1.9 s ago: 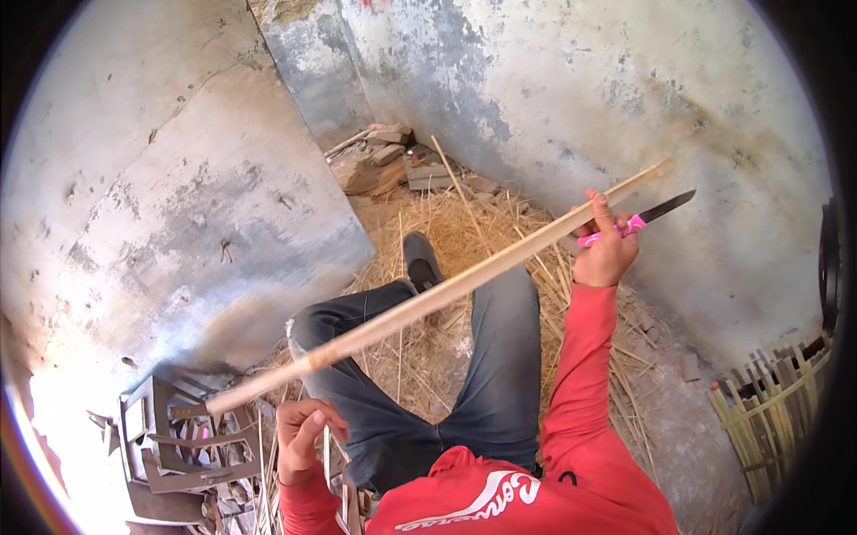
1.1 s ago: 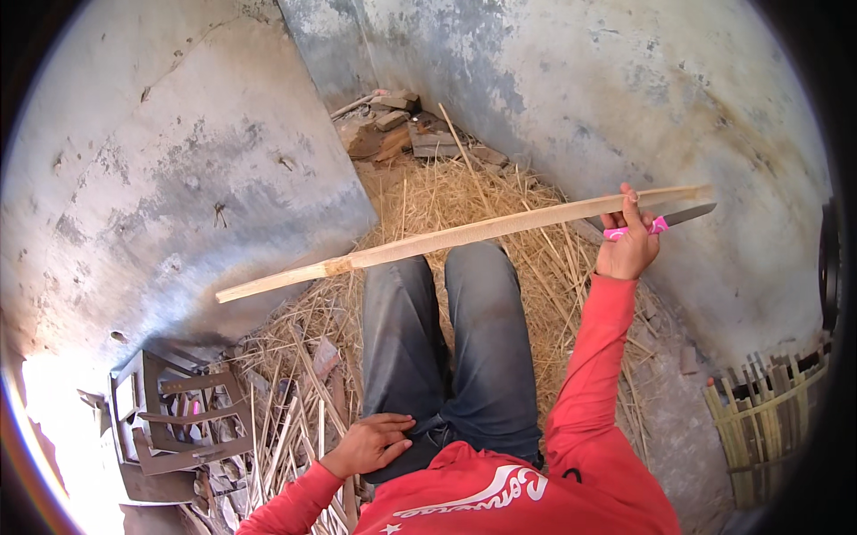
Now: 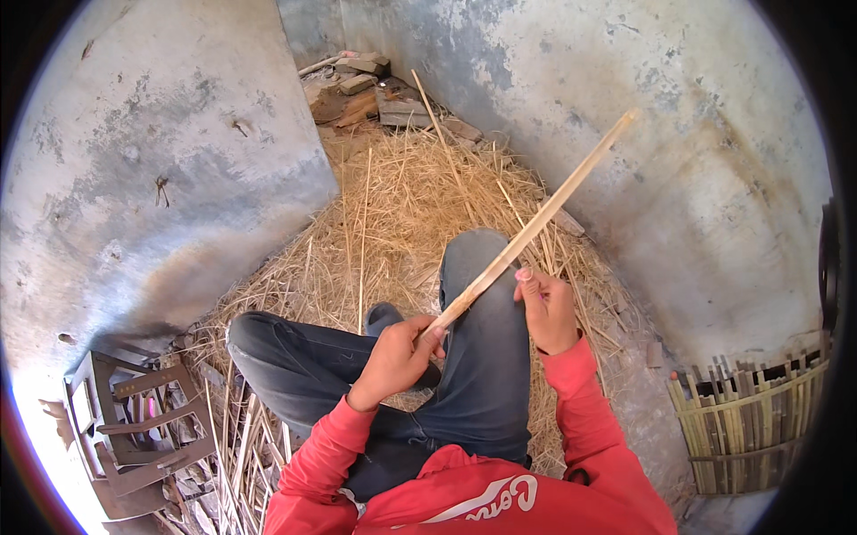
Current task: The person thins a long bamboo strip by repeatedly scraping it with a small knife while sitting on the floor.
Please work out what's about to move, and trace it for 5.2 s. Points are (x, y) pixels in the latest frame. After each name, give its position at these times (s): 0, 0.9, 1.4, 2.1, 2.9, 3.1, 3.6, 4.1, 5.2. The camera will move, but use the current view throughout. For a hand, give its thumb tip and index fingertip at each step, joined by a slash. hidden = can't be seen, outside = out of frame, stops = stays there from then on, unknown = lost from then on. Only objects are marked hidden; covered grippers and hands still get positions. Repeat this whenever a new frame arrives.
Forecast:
long flat bamboo strip: (525, 237) (488, 168) (453, 170) (352, 159) (514, 228) (509, 226) (513, 227) (507, 232) (490, 243)
small knife with pink handle: (524, 274) (521, 268) (478, 276) (508, 344) (492, 285) (487, 280) (492, 281) (508, 252) (505, 220)
left hand: (440, 332)/(443, 331) (442, 289)/(458, 280) (429, 269)/(444, 258) (364, 219)/(380, 210) (461, 324)/(473, 327) (461, 317)/(473, 322) (465, 315)/(478, 322) (469, 310)/(478, 321) (449, 325)/(457, 333)
right hand: (522, 271)/(523, 294) (463, 298)/(497, 311) (439, 323)/(475, 326) (498, 379)/(502, 379) (496, 295)/(511, 309) (492, 292)/(516, 308) (495, 293)/(520, 305) (513, 259)/(537, 264) (511, 231)/(532, 235)

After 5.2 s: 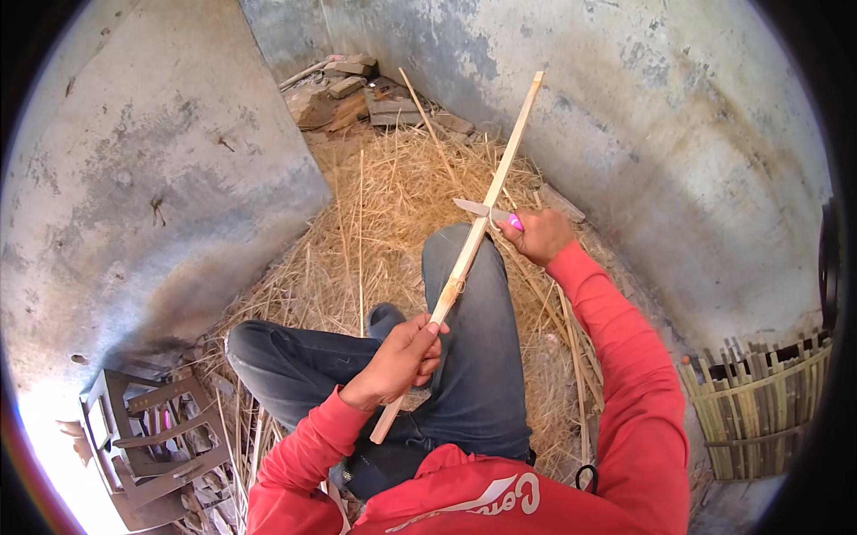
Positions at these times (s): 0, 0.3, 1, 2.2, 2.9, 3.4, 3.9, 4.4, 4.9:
long flat bamboo strip: (474, 239) (470, 237) (464, 251) (452, 248) (452, 263) (456, 269) (467, 298) (481, 287) (473, 290)
small knife with pink handle: (493, 214) (479, 242) (488, 239) (468, 236) (540, 166) (459, 271) (512, 257) (558, 245) (573, 165)
left hand: (437, 326)/(446, 334) (432, 327)/(442, 336) (404, 342)/(413, 354) (395, 352)/(406, 362) (359, 393)/(367, 402) (358, 399)/(367, 408) (344, 436)/(351, 445) (365, 417)/(374, 426) (362, 425)/(373, 434)
right hand: (498, 225)/(523, 227) (481, 248)/(500, 258) (504, 233)/(518, 239) (477, 240)/(496, 253) (540, 179)/(553, 195) (462, 286)/(487, 288) (619, 175)/(622, 178) (547, 260)/(551, 268) (579, 172)/(587, 188)

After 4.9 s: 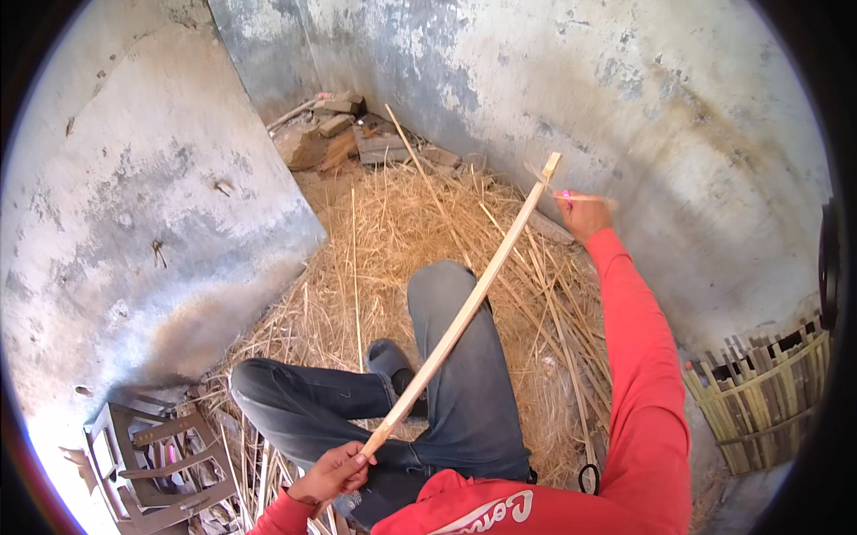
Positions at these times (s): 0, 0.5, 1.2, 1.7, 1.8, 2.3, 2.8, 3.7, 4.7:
long flat bamboo strip: (462, 321) (462, 322) (455, 302) (459, 295) (459, 293) (449, 298) (451, 298) (446, 304) (436, 326)
small knife with pink handle: (553, 190) (545, 190) (532, 191) (538, 173) (530, 189) (473, 188) (438, 340) (487, 251) (517, 215)
left hand: (362, 455)/(373, 463) (354, 469)/(362, 476) (374, 415)/(386, 418) (379, 418)/(393, 423) (377, 419)/(393, 425) (382, 413)/(386, 426) (414, 387)/(411, 403) (403, 385)/(404, 403) (363, 450)/(359, 470)
right hand: (559, 197)/(569, 211) (668, 160)/(661, 182) (531, 210)/(547, 197) (532, 183)/(537, 185) (522, 201)/(530, 194) (464, 187)/(463, 165) (446, 350)/(481, 355) (478, 274)/(495, 287) (514, 216)/(540, 241)

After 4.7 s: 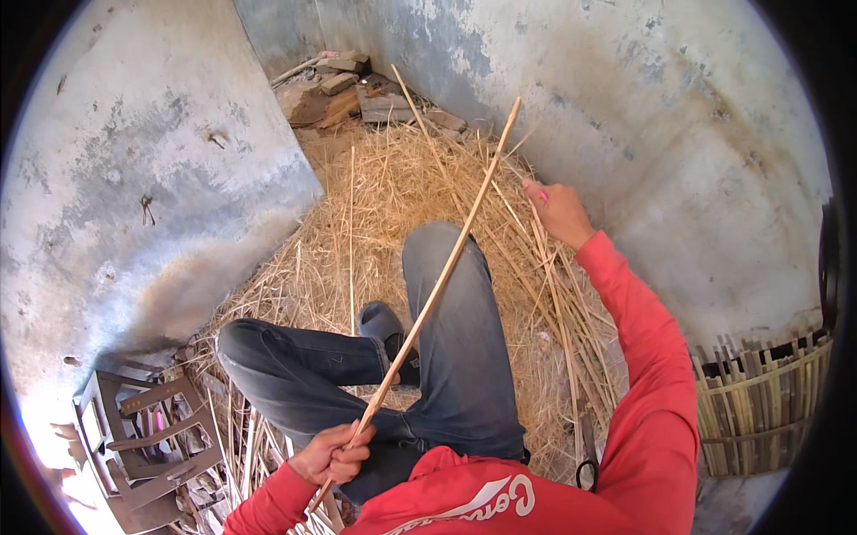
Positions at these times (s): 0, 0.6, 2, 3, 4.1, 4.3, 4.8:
long flat bamboo strip: (437, 292) (434, 297) (444, 287) (438, 283) (446, 281) (450, 274) (456, 269)
small knife with pink handle: (528, 183) (527, 162) (538, 147) (469, 228) (451, 270) (464, 229) (432, 302)
left hand: (354, 421)/(350, 442) (339, 434)/(333, 455) (335, 403)/(334, 428) (340, 400)/(330, 428) (355, 399)/(348, 429) (367, 387)/(364, 418) (379, 374)/(385, 399)
right hand: (525, 183)/(548, 212) (524, 167)/(548, 192) (557, 151)/(556, 172) (490, 227)/(491, 235) (471, 277)/(475, 282) (493, 240)/(491, 247) (451, 303)/(465, 305)

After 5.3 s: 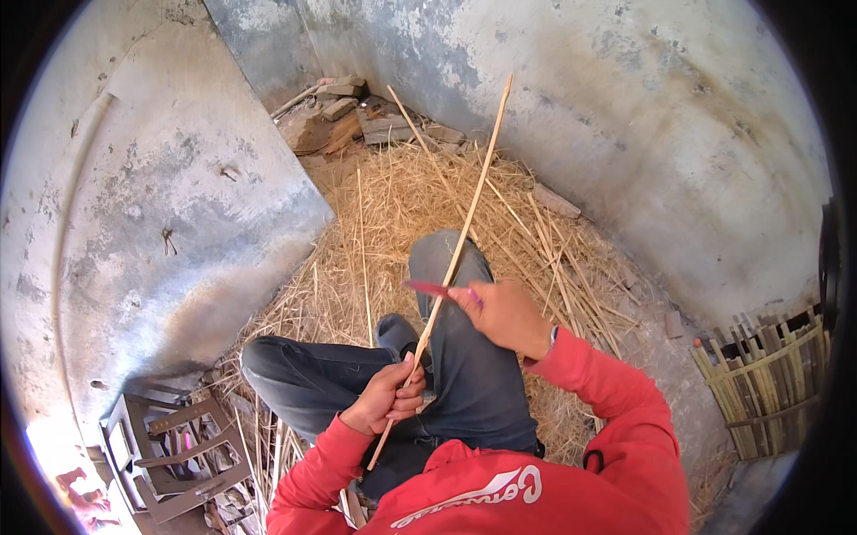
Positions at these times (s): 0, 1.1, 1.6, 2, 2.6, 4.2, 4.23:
long flat bamboo strip: (453, 265) (463, 267) (468, 257) (465, 262) (470, 261) (465, 249) (464, 250)
small knife with pink handle: (445, 292) (508, 175) (521, 177) (513, 206) (518, 182) (456, 254) (450, 260)
left hand: (406, 351)/(412, 380) (406, 372)/(417, 377) (408, 373)/(419, 379) (403, 384)/(414, 386) (404, 376)/(416, 382) (413, 354)/(426, 360) (414, 354)/(426, 360)
right hand: (459, 288)/(477, 300) (519, 182)/(525, 200) (534, 183)/(541, 209) (526, 211)/(536, 240) (531, 189)/(537, 215) (479, 250)/(486, 268) (477, 255)/(488, 273)

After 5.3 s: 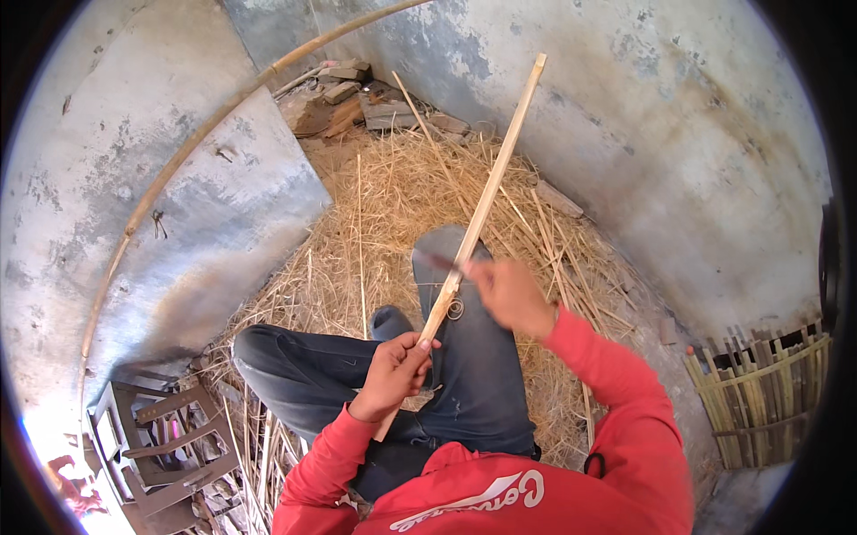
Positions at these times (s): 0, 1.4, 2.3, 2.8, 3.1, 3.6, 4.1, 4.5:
long flat bamboo strip: (470, 241) (440, 270) (433, 274) (443, 272) (441, 274) (446, 269) (433, 287) (442, 278)
small knife with pink handle: (450, 265) (536, 152) (476, 191) (471, 202) (452, 264) (492, 185) (523, 149) (499, 166)
left hand: (427, 341)/(438, 347) (344, 399)/(355, 400) (342, 405)/(353, 407) (349, 401)/(361, 403) (350, 401)/(362, 403) (354, 403)/(365, 404) (332, 428)/(343, 429) (340, 424)/(352, 425)
right hand: (477, 254)/(488, 278) (550, 154)/(554, 185) (499, 193)/(513, 221) (492, 208)/(499, 233) (475, 241)/(485, 257) (503, 202)/(507, 222) (539, 151)/(548, 179) (519, 165)/(530, 189)

